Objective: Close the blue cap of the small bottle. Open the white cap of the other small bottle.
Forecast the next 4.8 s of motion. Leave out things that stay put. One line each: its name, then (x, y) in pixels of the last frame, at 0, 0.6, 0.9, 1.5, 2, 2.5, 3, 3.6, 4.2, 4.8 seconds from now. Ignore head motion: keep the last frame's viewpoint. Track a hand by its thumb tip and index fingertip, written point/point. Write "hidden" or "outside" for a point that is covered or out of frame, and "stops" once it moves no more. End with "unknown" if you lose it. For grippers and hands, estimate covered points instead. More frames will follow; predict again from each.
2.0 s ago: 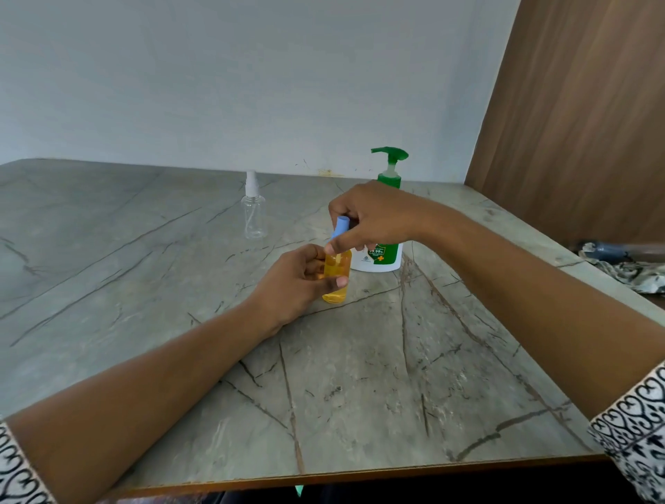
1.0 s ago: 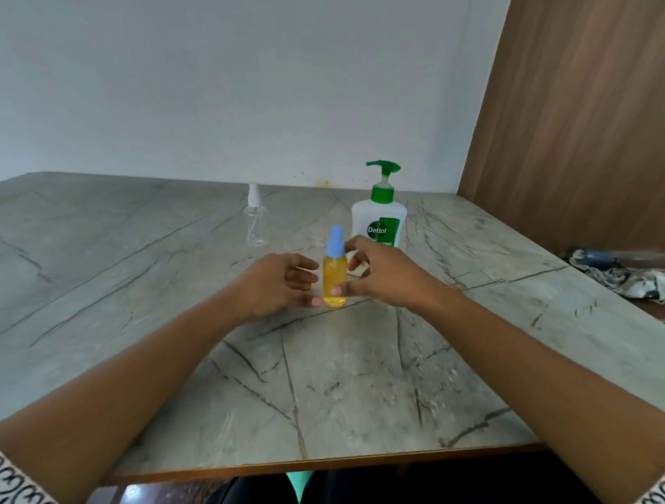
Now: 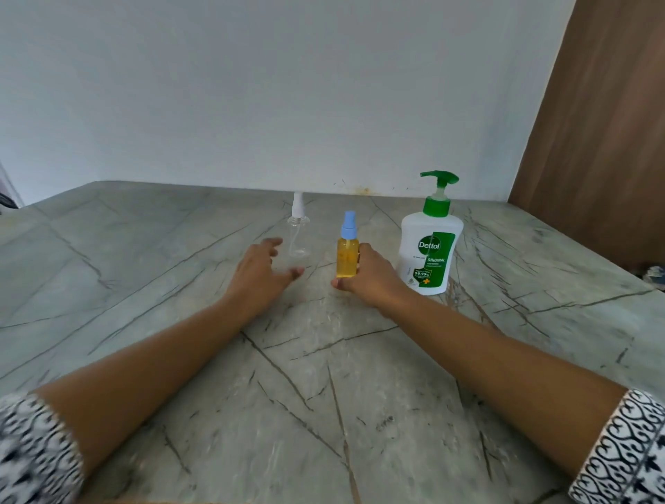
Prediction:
small clear plastic bottle: (298, 236) (282, 248) (351, 287) (387, 312) (387, 309) (389, 308) (394, 313) stops
white spray cap with dip tube: (298, 206) (282, 213) (364, 250) (409, 265) (397, 261) (401, 258) (408, 260) (409, 256) (494, 249) (494, 302)
left hand: (303, 264)/(280, 236) (297, 245)/(280, 230) (372, 298)/(355, 274) (410, 314)/(394, 286) (409, 309)/(396, 286) (410, 309)/(397, 286) (417, 313)/(410, 288) stops
right hand: (329, 279)/(349, 255) (344, 304)/(358, 265) (365, 271)/(376, 262) (387, 272)/(407, 280) (399, 272)/(395, 241) (398, 273)/(408, 259) (394, 280)/(402, 250) (398, 271)/(399, 245) (486, 263)/(484, 255) (481, 310)/(499, 310)

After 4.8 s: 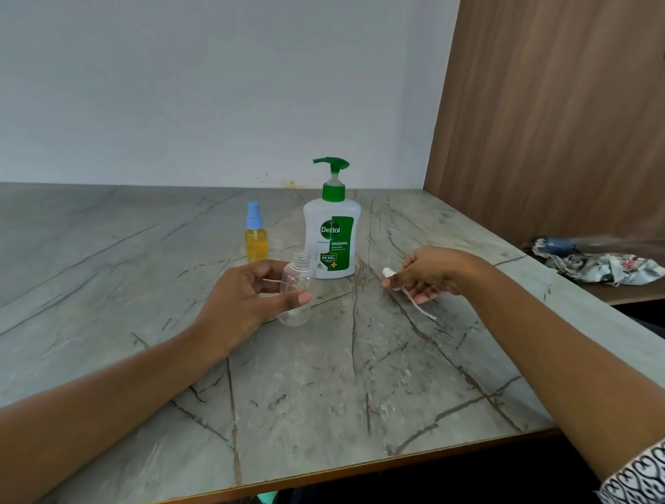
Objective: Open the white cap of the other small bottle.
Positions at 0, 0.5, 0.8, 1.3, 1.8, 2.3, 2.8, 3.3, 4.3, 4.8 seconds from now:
white spray cap with dip tube: (393, 277) (401, 279) (399, 278) (405, 282) (400, 280) (407, 279) (410, 277) (410, 280) (405, 264) (407, 279)
right hand: (382, 286)/(399, 284) (394, 264)/(405, 280) (397, 259)/(407, 278) (392, 276)/(410, 282) (378, 278)/(403, 284) (392, 251)/(410, 280) (396, 266)/(413, 280) (400, 271)/(412, 275) (401, 256)/(405, 262) (412, 289)/(400, 268)

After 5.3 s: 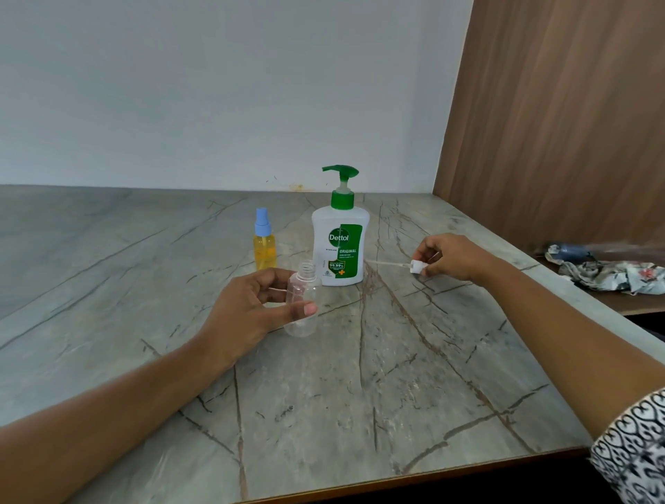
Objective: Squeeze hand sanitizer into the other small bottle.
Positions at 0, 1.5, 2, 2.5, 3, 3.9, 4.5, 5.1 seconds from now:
small clear plastic bottle: (301, 301) (301, 264) (343, 228) (351, 220) (344, 221) (338, 238) (347, 223) (338, 239)
white Dettol bottle with green pump: (340, 237) (340, 237) (392, 279) (391, 280) (382, 284) (380, 289) (383, 283) (372, 288)
left hand: (315, 307)/(309, 281) (319, 279)/(309, 249) (364, 244)/(349, 207) (379, 235)/(361, 196) (381, 234)/(359, 193) (372, 249)/(350, 212) (376, 232)/(355, 194) (369, 248)/(348, 212)
right hand: (420, 279)/(413, 261) (426, 232)/(419, 193) (413, 203)/(399, 188) (421, 211)/(400, 188) (411, 206)/(392, 184) (401, 237)/(385, 208) (405, 218)/(391, 190) (382, 251)/(383, 203)

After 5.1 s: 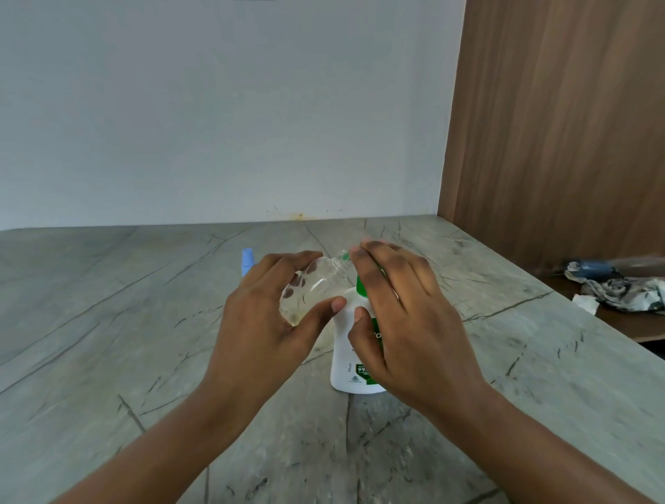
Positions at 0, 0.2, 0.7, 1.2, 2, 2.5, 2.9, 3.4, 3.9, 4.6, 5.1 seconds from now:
left hand: (346, 298)/(324, 258) (345, 301)/(326, 260) (348, 285)/(324, 245) (342, 295)/(323, 253) (346, 285)/(324, 240) (345, 303)/(323, 260) (343, 286)/(321, 244) (342, 292)/(320, 246) (341, 297)/(321, 252) (334, 285)/(320, 241) (334, 284)/(320, 241)
right hand: (360, 300)/(361, 247) (361, 304)/(360, 252) (358, 278)/(364, 234) (348, 291)/(360, 247) (355, 282)/(362, 236) (357, 293)/(361, 252) (359, 283)/(362, 236) (348, 286)/(359, 244) (349, 295)/(361, 247) (327, 305)/(360, 242) (325, 307)/(356, 242)

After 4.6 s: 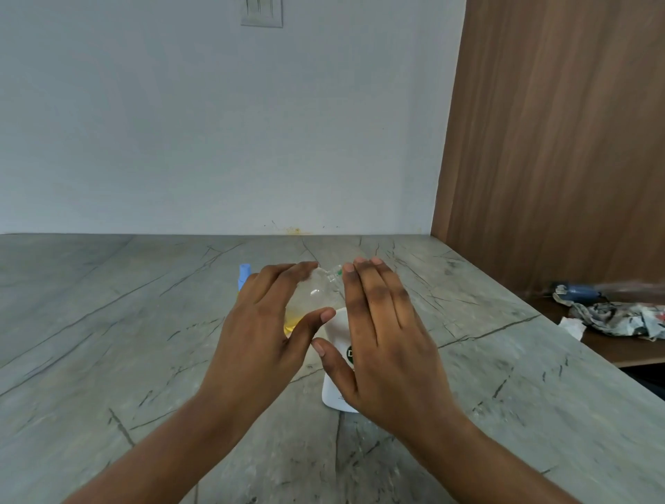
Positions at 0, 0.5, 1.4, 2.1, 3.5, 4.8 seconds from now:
right hand: (322, 324)/(355, 263) (320, 326)/(352, 264) (340, 313)/(350, 271) (350, 296)/(353, 257) (345, 305)/(353, 257) (347, 307)/(355, 256)

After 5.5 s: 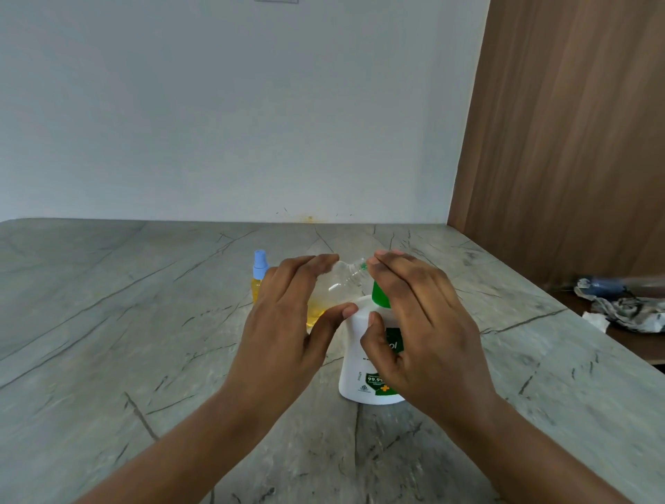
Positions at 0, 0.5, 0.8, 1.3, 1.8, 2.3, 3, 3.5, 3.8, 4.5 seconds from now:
left hand: (352, 298)/(337, 256) (351, 286)/(334, 243) (349, 289)/(334, 245) (351, 298)/(336, 255) (355, 287)/(335, 241) (350, 299)/(334, 255) (355, 296)/(335, 249) (352, 294)/(335, 249) (354, 303)/(337, 257) (359, 297)/(341, 249)
right hand: (372, 307)/(378, 256) (370, 295)/(377, 241) (346, 308)/(372, 246) (365, 304)/(375, 258) (372, 292)/(379, 244) (370, 298)/(376, 259) (374, 288)/(378, 248) (369, 297)/(379, 247) (375, 301)/(378, 259) (377, 298)/(379, 249)

